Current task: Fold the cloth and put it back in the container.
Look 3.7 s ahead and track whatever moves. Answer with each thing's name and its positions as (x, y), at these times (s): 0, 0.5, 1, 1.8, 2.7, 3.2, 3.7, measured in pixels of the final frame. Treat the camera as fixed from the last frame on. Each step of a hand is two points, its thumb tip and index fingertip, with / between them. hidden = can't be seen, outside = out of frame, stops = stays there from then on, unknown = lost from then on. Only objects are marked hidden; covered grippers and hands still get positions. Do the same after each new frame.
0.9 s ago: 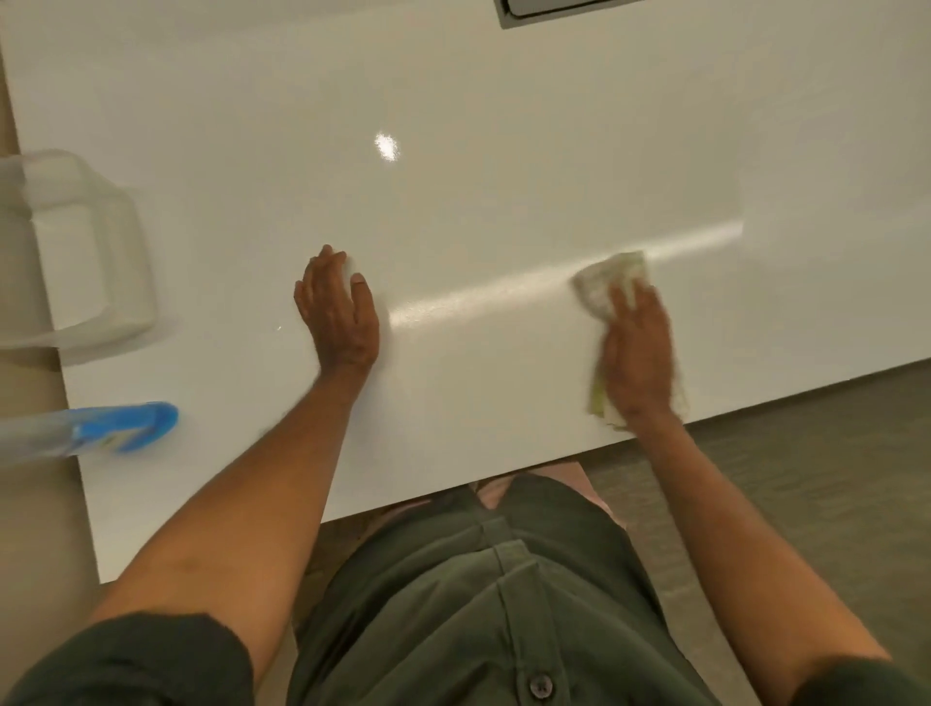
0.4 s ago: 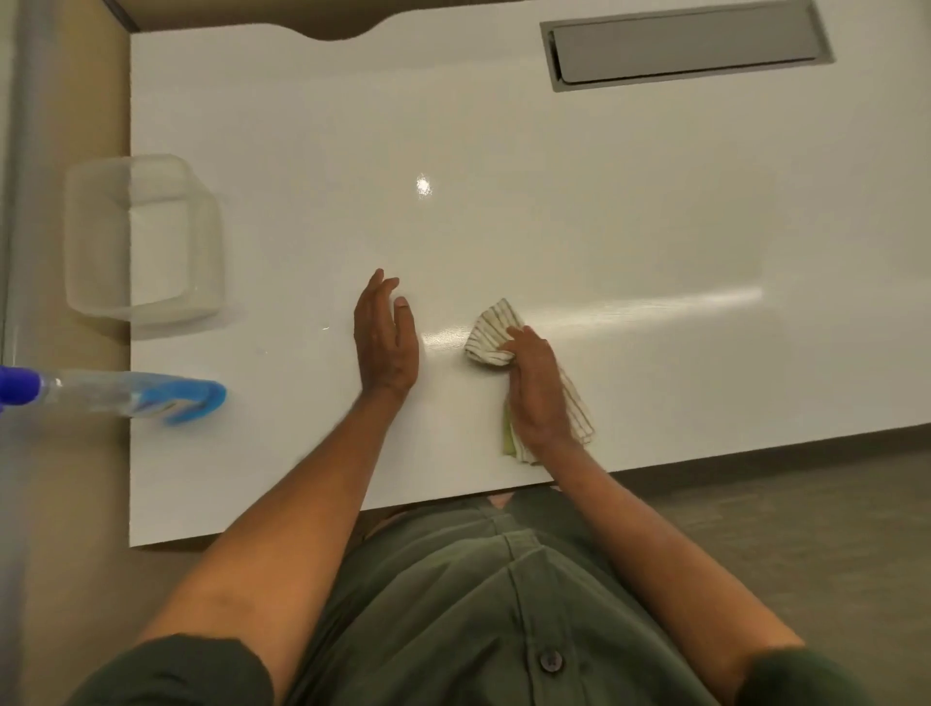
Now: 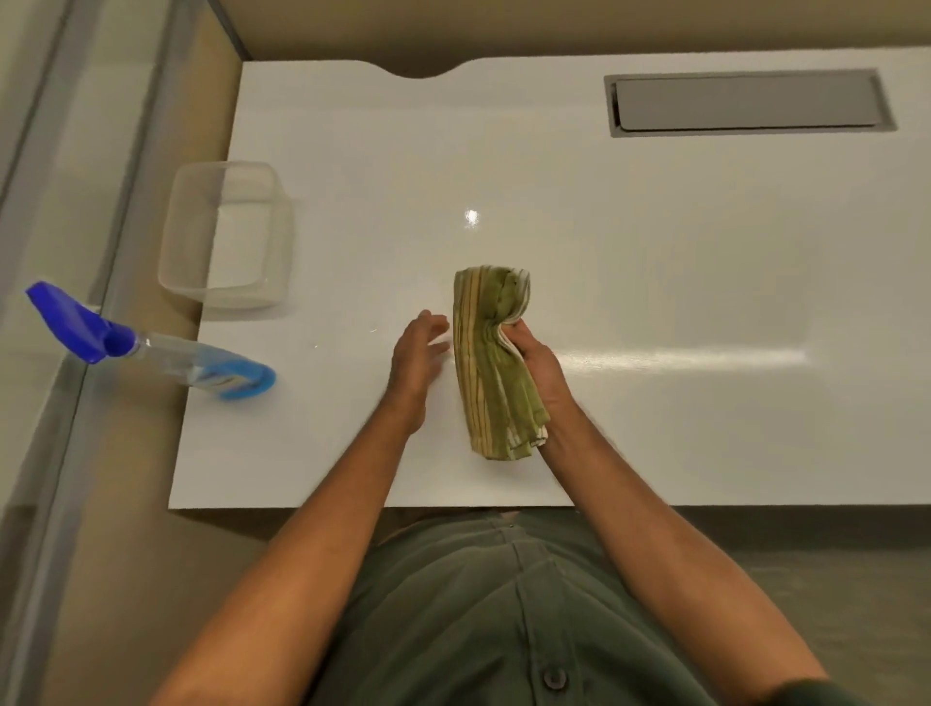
green and white striped cloth: (495, 362) (550, 332) (567, 337) (531, 353) (274, 224) (201, 162) (222, 194)
left hand: (429, 316)/(453, 324) (503, 321)/(519, 313) (516, 342)/(534, 314) (502, 336)/(502, 327) (231, 227)/(198, 202) (165, 186)/(164, 170) (197, 218)/(198, 199)
right hand: (499, 326)/(484, 313) (583, 286)/(543, 289) (595, 328)/(580, 308) (568, 299)/(563, 291) (315, 207)/(315, 169) (242, 172)/(240, 134) (249, 190)/(242, 172)

